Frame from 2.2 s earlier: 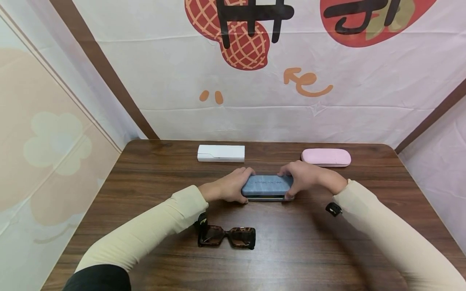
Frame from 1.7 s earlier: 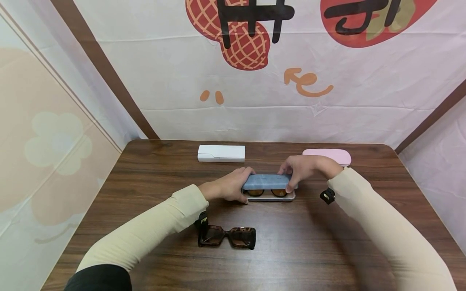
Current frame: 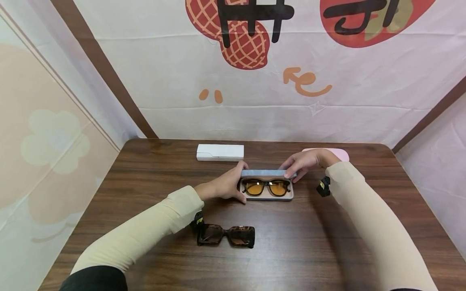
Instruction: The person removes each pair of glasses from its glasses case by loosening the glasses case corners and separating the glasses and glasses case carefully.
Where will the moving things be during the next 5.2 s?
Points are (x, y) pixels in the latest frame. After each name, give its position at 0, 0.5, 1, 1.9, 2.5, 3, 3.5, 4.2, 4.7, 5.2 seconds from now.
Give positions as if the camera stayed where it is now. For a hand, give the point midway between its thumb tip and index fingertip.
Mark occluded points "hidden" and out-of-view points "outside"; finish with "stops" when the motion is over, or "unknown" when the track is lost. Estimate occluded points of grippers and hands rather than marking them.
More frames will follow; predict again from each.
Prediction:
right hand: (272, 174) (271, 171) (272, 170) (269, 159) (268, 161) (266, 166) (264, 175) (261, 183) (259, 185) (259, 187)

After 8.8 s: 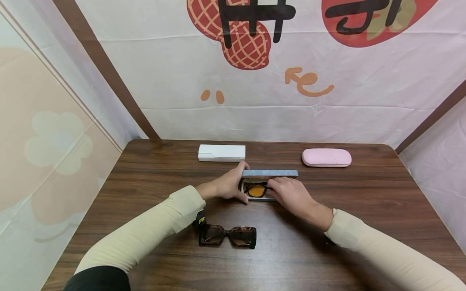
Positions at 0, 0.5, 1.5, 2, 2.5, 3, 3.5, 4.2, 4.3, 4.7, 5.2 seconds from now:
yellow-lens sunglasses: (267, 189) (267, 190) (272, 189) (278, 192) (280, 201) (283, 211) (287, 222) (289, 232) (289, 233) stops
right hand: (258, 191) (258, 192) (265, 191) (270, 193) (273, 199) (277, 209) (280, 220) (282, 230) stops

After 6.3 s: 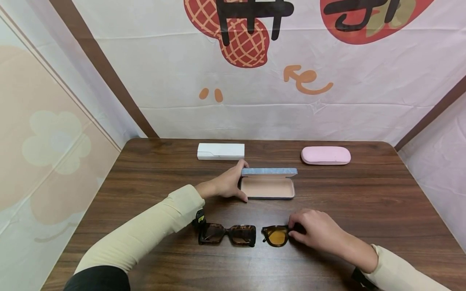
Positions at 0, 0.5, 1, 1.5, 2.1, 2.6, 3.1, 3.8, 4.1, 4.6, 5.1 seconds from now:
right hand: (280, 232) (276, 227) (271, 218) (268, 212) (269, 200) (271, 186) (274, 175) (276, 164) (277, 161) (277, 164) (276, 166)

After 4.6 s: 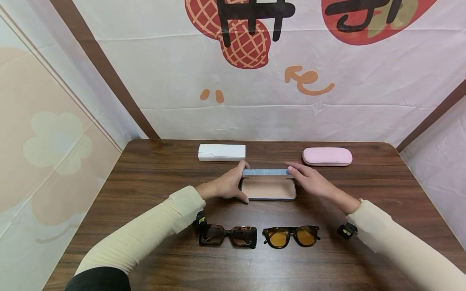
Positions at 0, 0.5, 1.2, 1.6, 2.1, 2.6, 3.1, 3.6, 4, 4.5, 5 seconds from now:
right hand: (278, 165) (277, 167) (273, 171) (273, 173) (272, 183) (273, 189) (274, 184) (275, 185) (275, 185) (275, 185) (279, 178)

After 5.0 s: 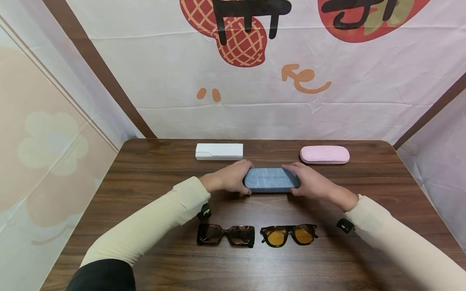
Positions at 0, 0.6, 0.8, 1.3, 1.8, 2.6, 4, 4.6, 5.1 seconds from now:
blue glasses case: (272, 179) (275, 169) (276, 166) (277, 157) stops
left hand: (243, 181) (247, 169) (247, 164) (250, 155) (252, 152) (252, 153) (262, 147) (273, 147) (289, 147)
right hand: (277, 177) (280, 167) (280, 163) (280, 155) (280, 152) (278, 152) (278, 151) (292, 150) (306, 149)

